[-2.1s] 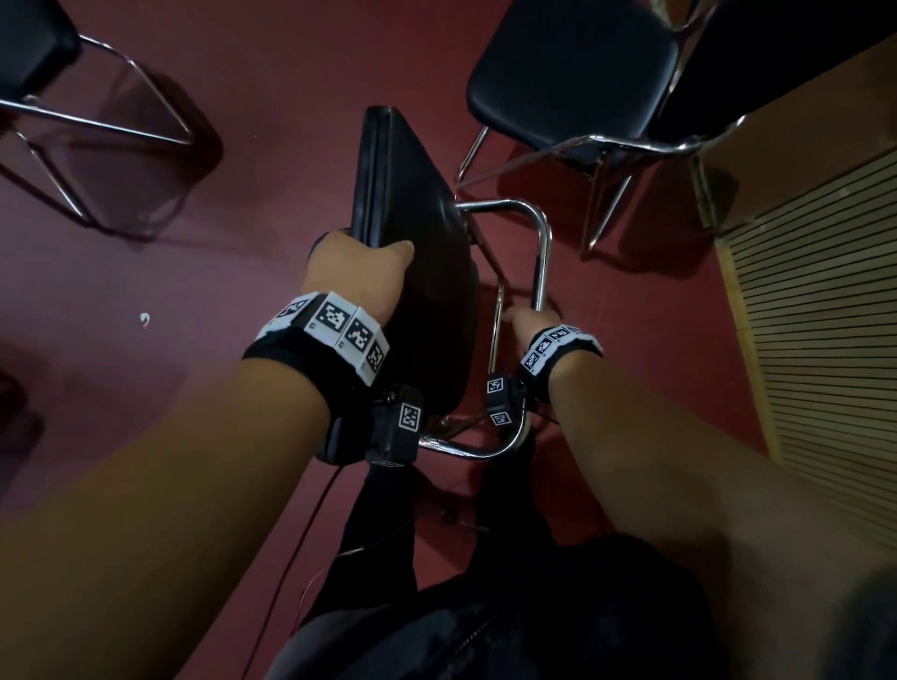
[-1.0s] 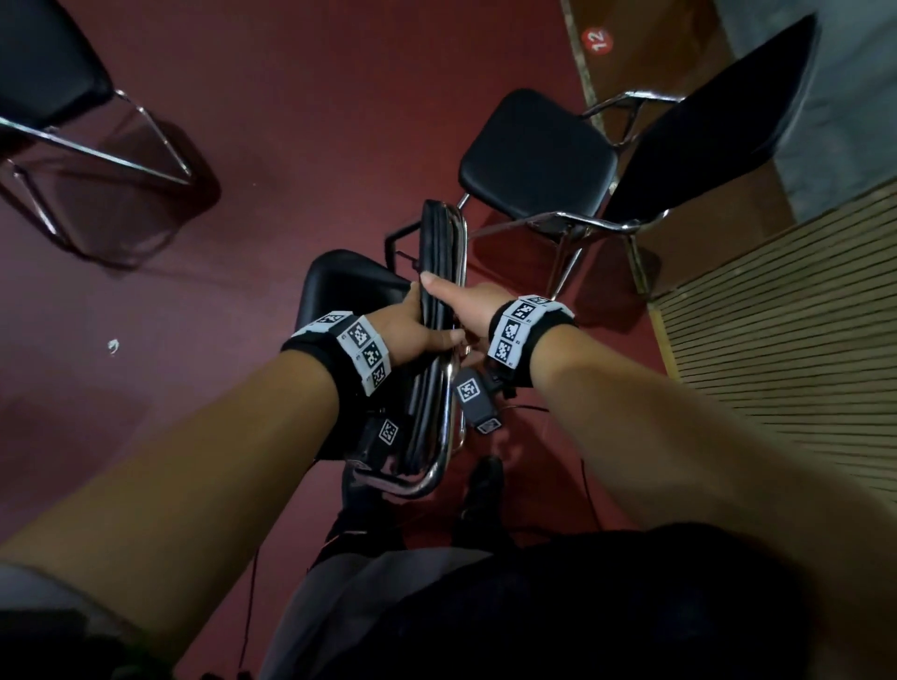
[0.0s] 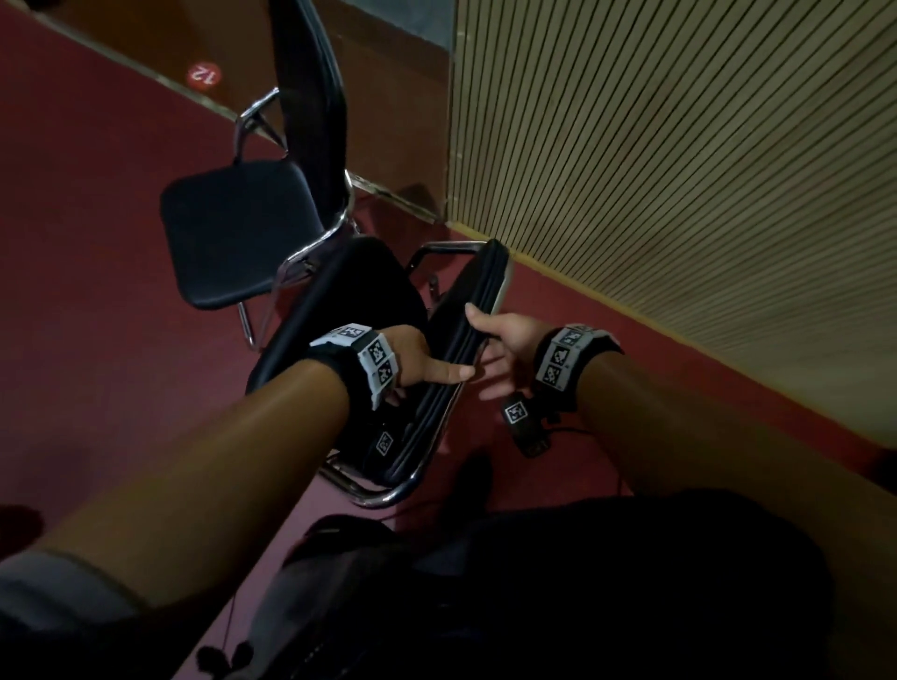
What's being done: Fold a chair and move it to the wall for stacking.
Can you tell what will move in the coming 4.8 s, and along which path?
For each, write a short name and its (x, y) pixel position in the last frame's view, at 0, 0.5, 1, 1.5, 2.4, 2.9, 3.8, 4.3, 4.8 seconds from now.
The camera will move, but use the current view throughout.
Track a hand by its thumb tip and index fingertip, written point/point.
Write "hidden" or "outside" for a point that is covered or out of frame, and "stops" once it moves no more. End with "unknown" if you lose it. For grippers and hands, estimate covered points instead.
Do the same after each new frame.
black folding chair with chrome frame: (399, 358) (326, 363) (312, 360) (409, 398) (494, 422) (560, 469) (657, 509) outside outside
left hand: (475, 375)/(433, 384) (386, 367)/(369, 384) (370, 392)/(357, 404) (425, 413)/(420, 405) (458, 419)/(467, 368) (575, 389)/(577, 388) (713, 487)/(739, 483) outside outside
right hand: (453, 310)/(464, 343) (373, 304)/(378, 342) (362, 302)/(378, 337) (475, 372)/(501, 395) (526, 406)/(551, 415) (605, 450)/(627, 458) (671, 540)/(702, 533) outside outside

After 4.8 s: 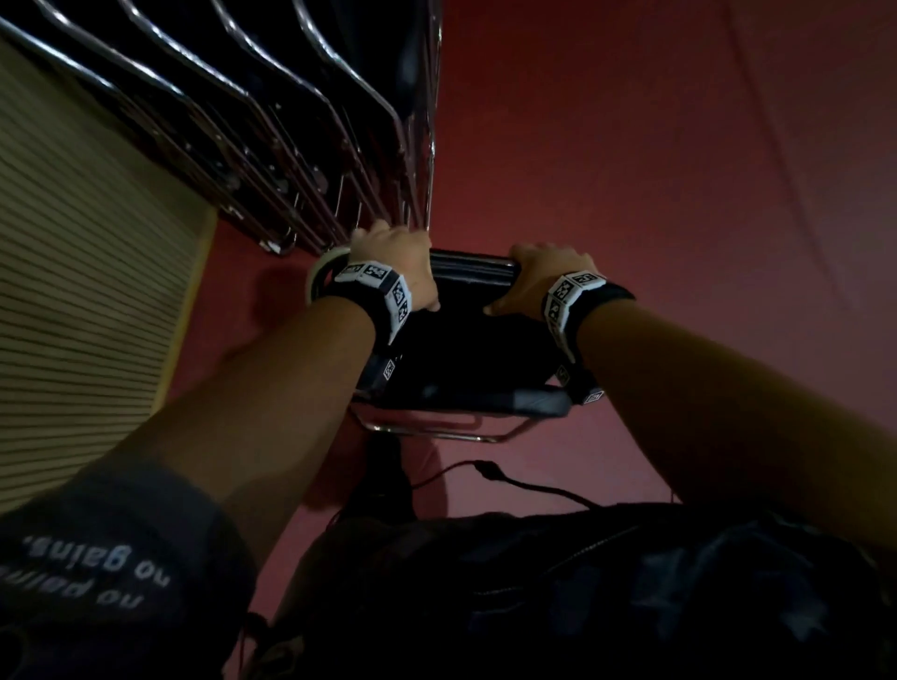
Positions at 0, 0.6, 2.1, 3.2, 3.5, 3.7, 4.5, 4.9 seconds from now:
black folding chair with chrome frame: (462, 344) (462, 272) (615, 26) outside outside outside outside outside
left hand: (443, 309)/(417, 262) (448, 235)/(416, 204) outside outside outside outside outside outside
right hand: (479, 309)/(511, 276) (477, 229)/(499, 199) outside outside outside outside outside outside

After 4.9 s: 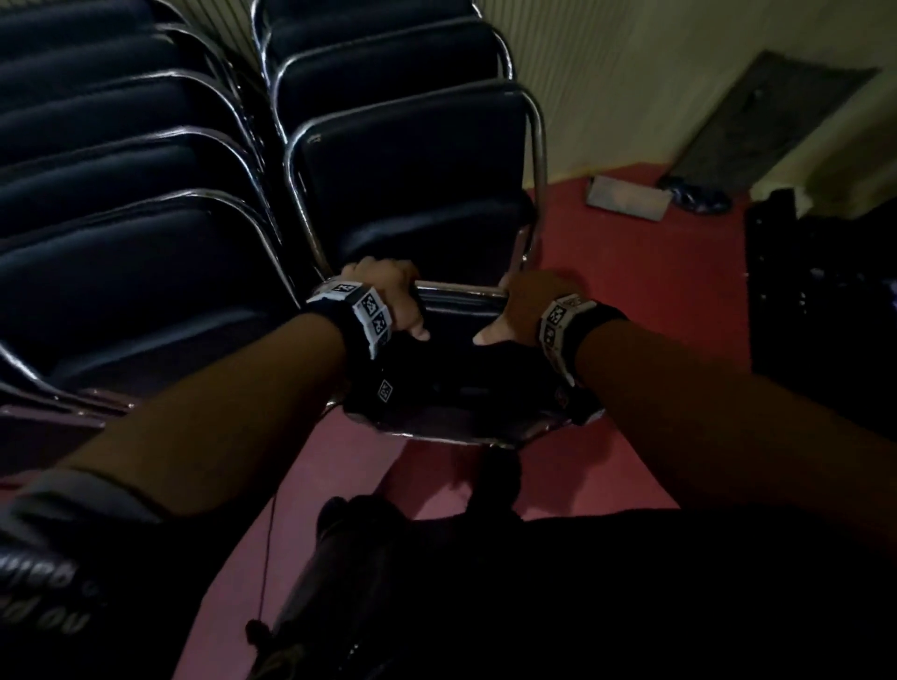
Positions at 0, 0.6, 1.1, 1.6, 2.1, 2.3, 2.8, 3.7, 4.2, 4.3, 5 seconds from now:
black folding chair with chrome frame: (455, 365) (462, 300) (427, 226) (436, 202) (420, 223) (417, 233) (417, 233) hidden hidden hidden hidden
left hand: (436, 341)/(419, 293) (432, 280)/(401, 246) (409, 209)/(372, 178) (404, 189)/(363, 162) (347, 180)/(313, 167) (291, 195)/(271, 205) (66, 440)/(71, 436) outside outside outside unknown
right hand: (474, 346)/(502, 306) (466, 277)/(486, 240) (434, 196)/(452, 157) (438, 173)/(447, 138) (400, 189)/(395, 152) (298, 182)/(317, 170) (32, 382)/(84, 367) outside outside outside unknown

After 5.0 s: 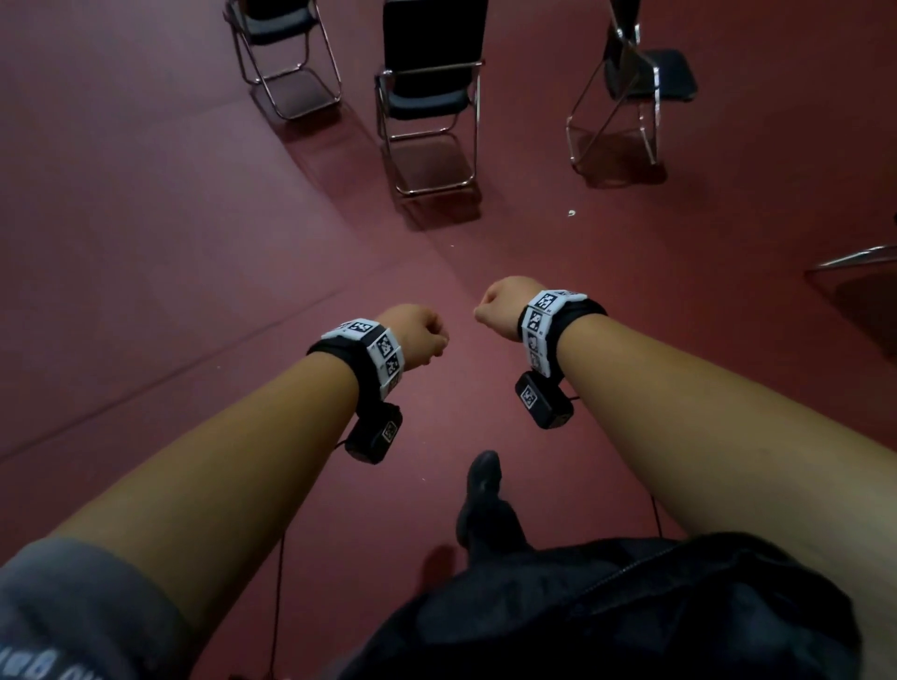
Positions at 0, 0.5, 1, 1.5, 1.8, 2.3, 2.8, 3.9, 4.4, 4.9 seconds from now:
left hand: (438, 341)/(441, 347) (357, 171)/(359, 178) (301, 66)/(303, 73) (329, 5)/(328, 11) outside outside outside outside outside outside
right hand: (479, 309)/(489, 319) (400, 144)/(410, 158) (326, 54)/(334, 66) (360, 2)/(367, 18) outside outside outside (457, 2)/(451, 2) (443, 32)/(439, 42) outside

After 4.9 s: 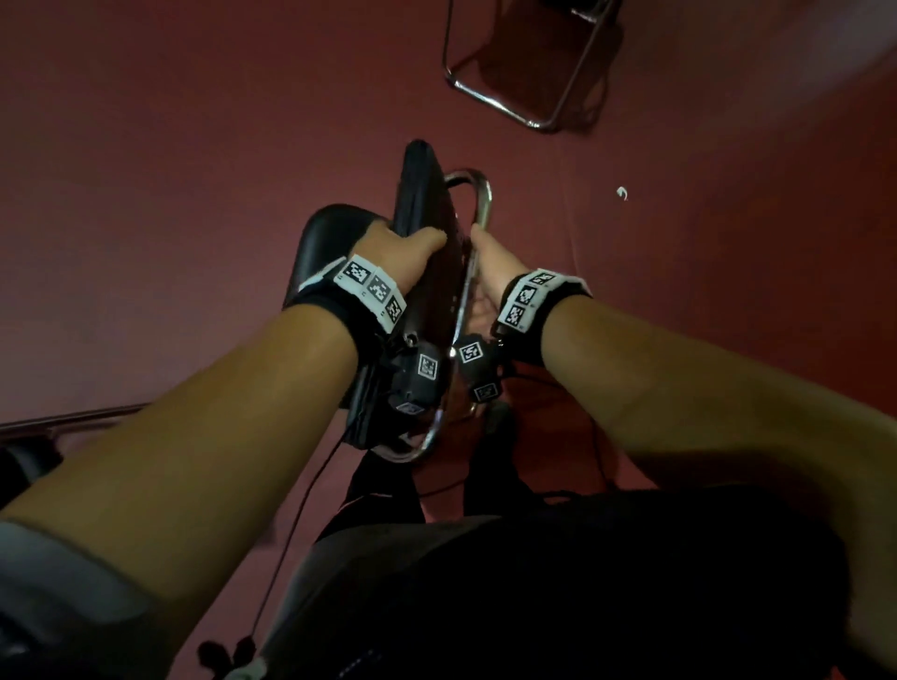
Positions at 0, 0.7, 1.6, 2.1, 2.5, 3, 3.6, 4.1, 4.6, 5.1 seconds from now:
black folding chair with chrome frame: (406, 301) (404, 294) (546, 332) (592, 340) (617, 338) (620, 326) (628, 329) (678, 365) outside outside
left hand: (446, 226)/(412, 240) (452, 314)/(402, 265) (509, 341)/(513, 307) (572, 336)/(592, 312) (651, 327)/(669, 308) (698, 222)/(720, 160) (730, 207)/(774, 181) (870, 325)/(883, 304) outside outside
right hand: (482, 238)/(460, 288) (395, 206)/(438, 258) (700, 273)/(705, 304) (772, 269)/(764, 290) (788, 261)/(766, 275) (784, 210)/(769, 257) (761, 276)/(788, 281) (874, 389)/(895, 393) outside outside

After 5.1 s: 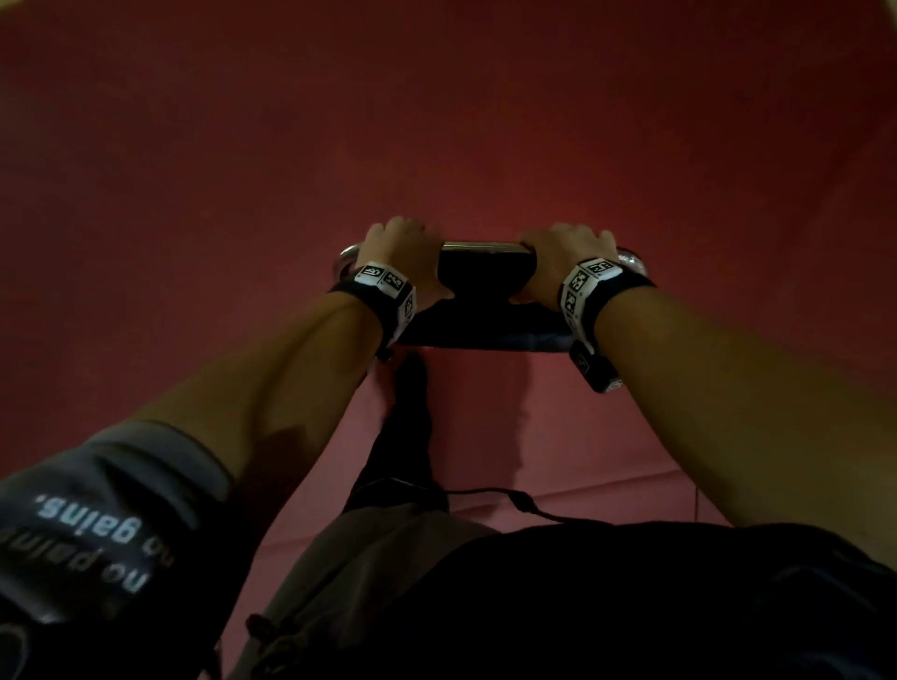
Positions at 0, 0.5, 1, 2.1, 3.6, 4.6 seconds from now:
black folding chair with chrome frame: (486, 301) (486, 149) (575, 57) outside outside outside
left hand: (457, 292)/(434, 251) (453, 116)/(433, 95) (561, 19)/outside outside outside outside
right hand: (510, 291)/(522, 264) (504, 109)/(520, 96) (600, 30)/(612, 19) outside outside outside

